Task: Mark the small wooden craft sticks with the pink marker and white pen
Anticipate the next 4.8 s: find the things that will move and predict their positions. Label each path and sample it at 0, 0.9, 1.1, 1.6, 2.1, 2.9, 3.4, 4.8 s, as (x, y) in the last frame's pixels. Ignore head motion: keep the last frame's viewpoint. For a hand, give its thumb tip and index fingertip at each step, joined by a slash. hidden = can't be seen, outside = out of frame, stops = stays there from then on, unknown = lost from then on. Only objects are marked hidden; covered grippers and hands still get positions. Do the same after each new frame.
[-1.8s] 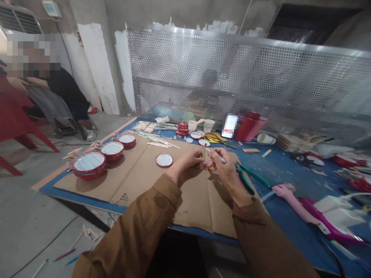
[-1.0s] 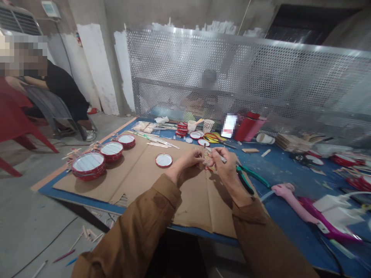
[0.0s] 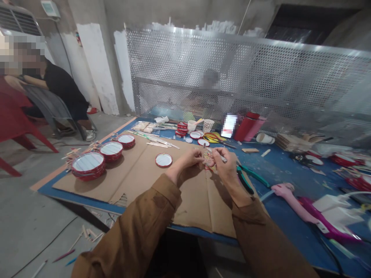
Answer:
white pen: (220, 157) (219, 158) (220, 158) (221, 157) (219, 157) (226, 157) (245, 173) (234, 194)
left hand: (212, 163)/(209, 161) (211, 163)/(208, 161) (212, 162)/(209, 160) (213, 162)/(210, 161) (211, 162)/(208, 161) (208, 162)/(206, 162) (204, 161)/(202, 163) (208, 161)/(203, 165)
right hand: (212, 149)/(211, 153) (211, 150)/(209, 153) (211, 150)/(209, 153) (212, 149)/(211, 152) (210, 150)/(209, 153) (216, 147)/(215, 150) (236, 168)/(233, 166) (229, 161)/(230, 158)

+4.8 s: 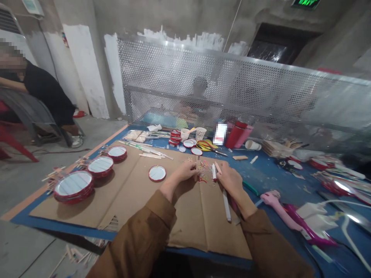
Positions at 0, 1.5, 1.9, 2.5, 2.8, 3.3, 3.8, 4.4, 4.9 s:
pink marker with white barrel: (214, 172) (213, 175) (223, 170) (208, 170) (209, 171) (206, 171) (210, 172) (206, 172) (206, 172)
right hand: (221, 171)/(221, 167) (218, 177)/(213, 171) (221, 166)/(218, 165) (206, 164)/(205, 165) (207, 166)/(205, 170) (203, 167)/(202, 168) (208, 166)/(207, 168) (202, 168)/(202, 168) (202, 168)/(201, 168)

